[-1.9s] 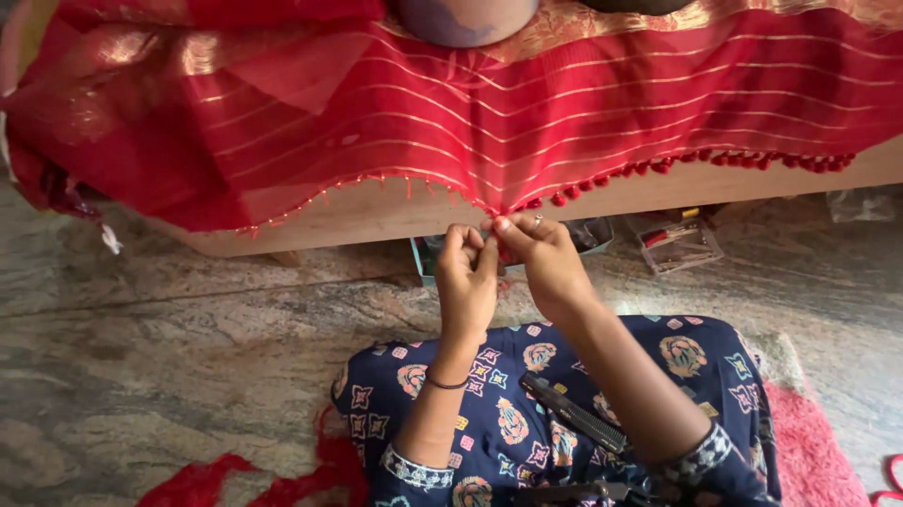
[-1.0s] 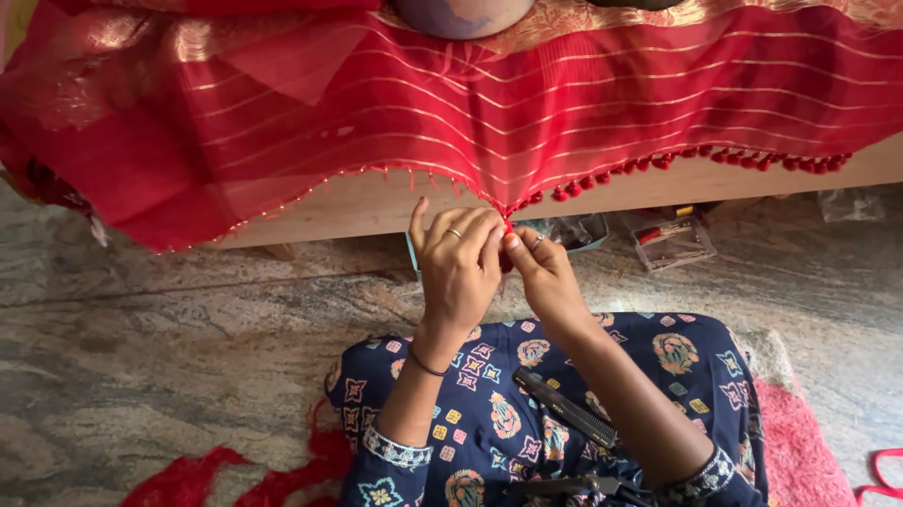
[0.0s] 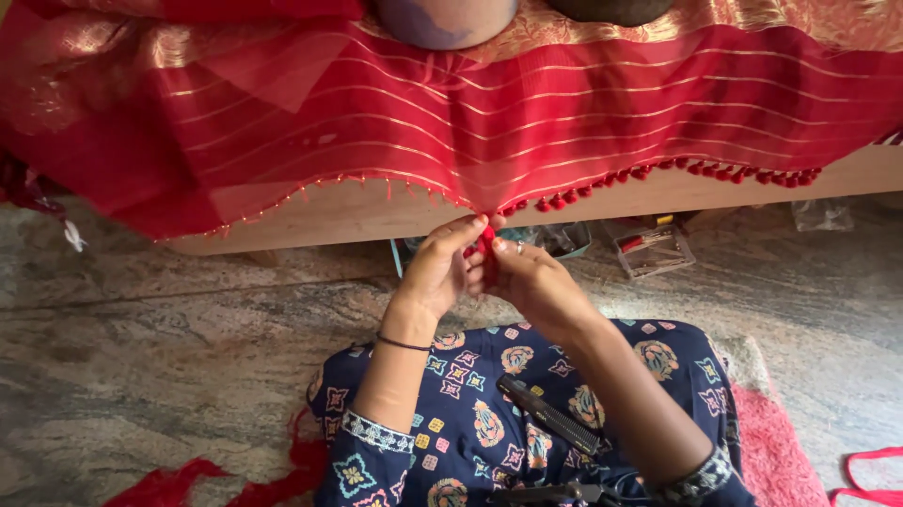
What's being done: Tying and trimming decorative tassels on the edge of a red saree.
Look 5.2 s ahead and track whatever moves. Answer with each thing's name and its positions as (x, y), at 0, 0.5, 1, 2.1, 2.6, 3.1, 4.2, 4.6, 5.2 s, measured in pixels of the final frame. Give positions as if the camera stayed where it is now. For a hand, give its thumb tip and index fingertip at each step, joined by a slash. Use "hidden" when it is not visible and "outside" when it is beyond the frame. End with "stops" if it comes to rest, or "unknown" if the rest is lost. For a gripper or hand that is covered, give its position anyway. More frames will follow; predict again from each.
red saree with gold stripes: (459, 115) (454, 117) (444, 121) (455, 152) (463, 146) (430, 116) (458, 111) stops
red tassel thread bundle: (485, 242) (496, 255) (468, 249) (479, 256) (482, 250) (474, 245) (486, 255) (483, 268) (482, 268)
long dark comb: (550, 414) (550, 414) (550, 414) (550, 414) (529, 396) (542, 230) (523, 266) (528, 323) hidden
left hand: (477, 221)/(497, 223) (471, 239)/(472, 230) (458, 244)/(472, 240) (476, 231)/(489, 230) (476, 218)/(493, 222) (468, 218)/(482, 221) (478, 236)/(480, 237) (474, 237)/(487, 245) (478, 253)/(487, 252)
right hand: (501, 244)/(477, 261) (535, 302)/(517, 309) (496, 265)/(486, 258) (504, 304)/(504, 285) (534, 422)/(540, 396) (536, 244)/(502, 227) (521, 253)/(501, 251) (525, 352)/(514, 361) (492, 227)/(478, 239)

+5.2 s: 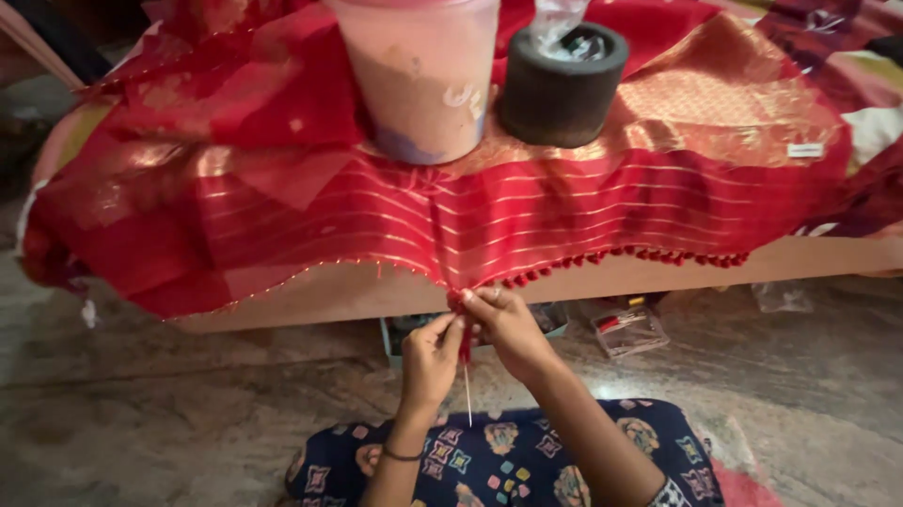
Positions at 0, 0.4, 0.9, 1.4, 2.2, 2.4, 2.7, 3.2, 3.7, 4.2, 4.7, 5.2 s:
red saree with gold stripes: (437, 200) (429, 210) (439, 211) (433, 208) (408, 187) (405, 189) (406, 188) (407, 186) (426, 199) (433, 205) (430, 202) (430, 198)
red tassel thread bundle: (464, 332) (455, 333) (464, 342) (460, 312) (454, 307) (453, 306) (451, 307) (454, 304) (457, 305) (445, 309) (441, 304) (440, 300)
plastic tub with pink lid: (419, 73) (419, 73) (419, 73) (419, 73) (387, 35) (384, 37) (380, 33) (367, 32) (422, 87) stops
thin gold thread: hidden hidden hidden hidden hidden hidden hidden hidden (462, 151) (492, 194) (518, 232) (652, 322)
left hand: (460, 318)/(469, 318) (452, 325)/(459, 326) (462, 321)/(477, 323) (459, 319)/(463, 317) (455, 311)/(459, 315) (453, 312)/(458, 316) (454, 311)/(457, 316) (454, 310)/(458, 315) (456, 313)/(458, 314) (446, 315)/(446, 317) (441, 308)/(442, 310) (443, 307)/(443, 309)
right hand: (472, 296)/(461, 307) (458, 311)/(442, 316) (465, 336)/(453, 347) (469, 200)/(468, 160) (475, 100)/(454, 117) (474, 107)/(492, 116) (459, 129)/(469, 127) (450, 108)/(450, 115) (482, 151)/(479, 153) (566, 321)/(560, 321) (591, 318)/(592, 304) (676, 351)/(674, 351)

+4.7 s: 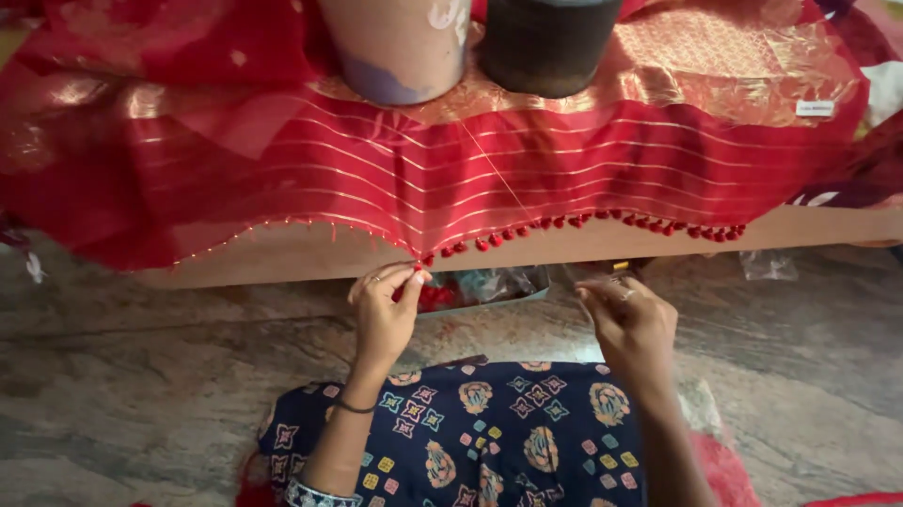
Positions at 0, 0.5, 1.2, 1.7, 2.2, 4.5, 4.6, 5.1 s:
red saree with gold stripes: (409, 152) (409, 148) (408, 145) (413, 154) (416, 170) (424, 169) stops
red tassel thread bundle: (419, 269) (419, 265) (417, 261) (415, 260) (414, 256) (413, 248) stops
thin gold thread: (508, 190) (653, 301) hidden hidden (547, 272) (523, 343) (518, 348) (522, 314)
left hand: (419, 274)/(421, 276) (421, 272)/(422, 275) (417, 269)/(420, 273) (418, 266)/(420, 266) (417, 262)/(418, 265) (416, 253)/(424, 258) stops
right hand: (585, 290)/(587, 275) (678, 336)/(676, 335) (640, 265)/(632, 268) (650, 259)/(652, 244) (698, 291)/(696, 286) outside outside (713, 414)/(697, 411)

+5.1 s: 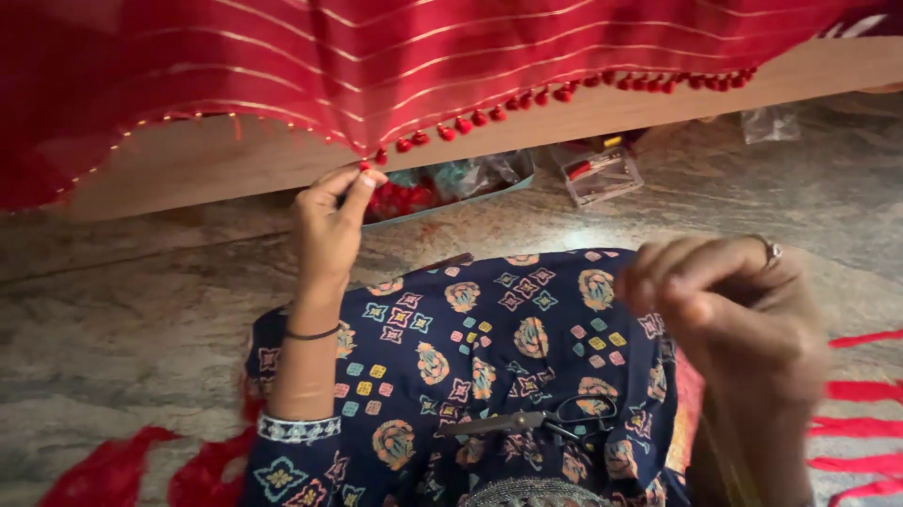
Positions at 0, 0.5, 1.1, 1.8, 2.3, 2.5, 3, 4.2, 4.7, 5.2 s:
red saree with gold stripes: (360, 59) (357, 54) (335, 53) (329, 49) (344, 53) (349, 49) (335, 41) (350, 57) (347, 50) (358, 57)
red tassel thread bundle: (364, 168) (383, 171) (394, 186) (372, 191) (377, 192) (386, 188) hidden (388, 198) (388, 200) (397, 195)
thin gold thread: (494, 237) (406, 188) (400, 191) (407, 198) (411, 203) (422, 212) hidden (396, 196) (401, 217) (367, 227)
left hand: (367, 174)/(376, 179) (383, 179)/(388, 180) (397, 195)/(400, 195) (377, 200)/(373, 193) (379, 199)/(393, 200) (388, 199)/(396, 198) (385, 200)/(382, 190) (386, 209)/(385, 202) (387, 208)/(389, 208) (402, 202)/(402, 208)

